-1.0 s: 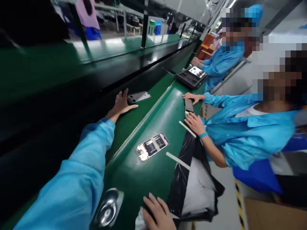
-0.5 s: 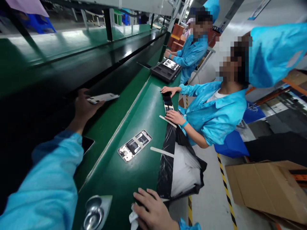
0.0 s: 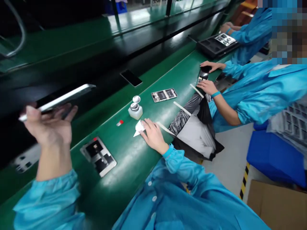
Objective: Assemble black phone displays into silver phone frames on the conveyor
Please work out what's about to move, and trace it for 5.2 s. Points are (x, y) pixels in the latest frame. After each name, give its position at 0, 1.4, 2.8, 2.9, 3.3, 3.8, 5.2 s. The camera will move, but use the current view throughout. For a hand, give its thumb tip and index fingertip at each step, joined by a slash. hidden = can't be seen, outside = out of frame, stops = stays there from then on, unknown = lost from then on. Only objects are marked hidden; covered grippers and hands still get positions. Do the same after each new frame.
silver phone frame: (59, 102) (59, 170) outside outside outside outside outside
black phone display: (98, 155) (88, 153) outside outside outside outside (21, 205)
left hand: (31, 108)/(40, 103) (16, 158)/(62, 142) outside/(6, 160) outside/(16, 165) outside/(3, 179) unknown
right hand: (141, 132)/(140, 124) (89, 159)/(104, 153) (120, 124)/(124, 126) (122, 124)/(124, 125) (122, 125)/(127, 124) (81, 166)/(80, 162) (60, 229)/(46, 182)

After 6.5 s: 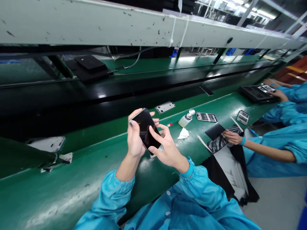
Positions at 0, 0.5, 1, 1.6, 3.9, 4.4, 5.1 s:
silver phone frame: (145, 131) (160, 148) (160, 146) (141, 132) hidden hidden hidden
black phone display: (146, 130) (160, 148) (160, 146) (141, 132) hidden hidden hidden
silver phone frame: (165, 107) (165, 107) (165, 107) (165, 107) (183, 95) (157, 120) (160, 148)
black phone display: (214, 132) (214, 132) (214, 132) (214, 132) (227, 123) (210, 123) (167, 119)
left hand: (131, 119)/(141, 111) (147, 122)/(164, 125) (151, 116)/(161, 124) (116, 110)/(131, 110) (182, 96)/(177, 91) (138, 102)/(149, 102) (154, 128)/(165, 121)
right hand: (148, 147)/(148, 126) (170, 123)/(166, 138) (168, 119)/(167, 135) (155, 144)/(162, 160) (230, 121)/(228, 120) (211, 111)/(198, 107) (167, 114)/(168, 105)

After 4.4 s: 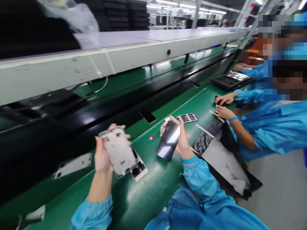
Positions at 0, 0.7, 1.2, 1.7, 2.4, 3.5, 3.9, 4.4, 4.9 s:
silver phone frame: (118, 151) (140, 171) (136, 164) (116, 162) (103, 171) (105, 209) (112, 178) (99, 174) (90, 181)
black phone display: (169, 141) (122, 152) (115, 168) (74, 165) (77, 157) (133, 165) (126, 176) (109, 189) (97, 199)
left hand: (98, 135)/(117, 128) (117, 160)/(138, 143) (133, 172)/(134, 146) (96, 166)/(110, 142) (68, 159)/(98, 141) (39, 200)/(84, 173) (60, 173)/(90, 146) (38, 175)/(69, 146) (15, 205)/(54, 167)
right hand: (179, 120)/(169, 117) (135, 137)/(139, 124) (133, 134)/(138, 133) (147, 136)/(155, 138) (154, 137)/(157, 137) (164, 150)/(148, 154) (162, 170)/(150, 156) (144, 206)/(137, 172) (139, 209)/(129, 176)

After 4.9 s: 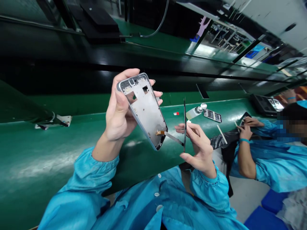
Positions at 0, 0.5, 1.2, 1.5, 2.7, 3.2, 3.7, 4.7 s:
silver phone frame: (143, 111) (152, 112) (162, 120) (159, 123) (155, 116) (171, 139) (168, 140) (149, 116)
black phone display: (185, 125) (177, 123) (175, 119) (164, 120) (156, 116) (171, 139) (168, 140) (149, 116)
left hand: (124, 82)/(139, 74) (143, 95)/(141, 80) (161, 108)/(158, 92) (162, 116)/(162, 97) (157, 92)/(153, 84) unknown
right hand: (177, 156)/(184, 127) (174, 152)/(177, 123) (169, 145)/(169, 114) (160, 147)/(166, 116) (147, 132)/(153, 112) (191, 116)/(174, 129) (178, 116)/(164, 117) (164, 135)/(162, 147)

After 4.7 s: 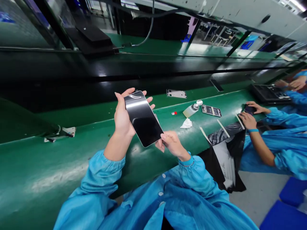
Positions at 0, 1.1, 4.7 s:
silver phone frame: (143, 119) (135, 111) hidden
black phone display: (143, 119) (135, 110) hidden
silver phone frame: (177, 94) (177, 94) (197, 86)
black phone display: (151, 134) (151, 134) (178, 116)
left hand: (116, 84)/(134, 89) (102, 82)/(120, 88) (193, 90)/(194, 81)
right hand: (160, 134)/(161, 147) (150, 131)/(148, 144) (169, 100)/(168, 106)

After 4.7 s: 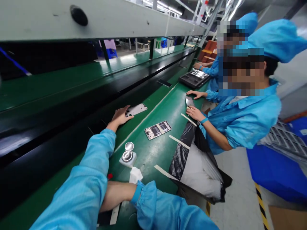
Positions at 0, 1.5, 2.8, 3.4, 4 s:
silver phone frame: (136, 110) outside outside outside hidden
black phone display: (108, 215) outside hidden hidden outside
right hand: (76, 197)/(85, 202) outside (114, 175)/(119, 175) unknown

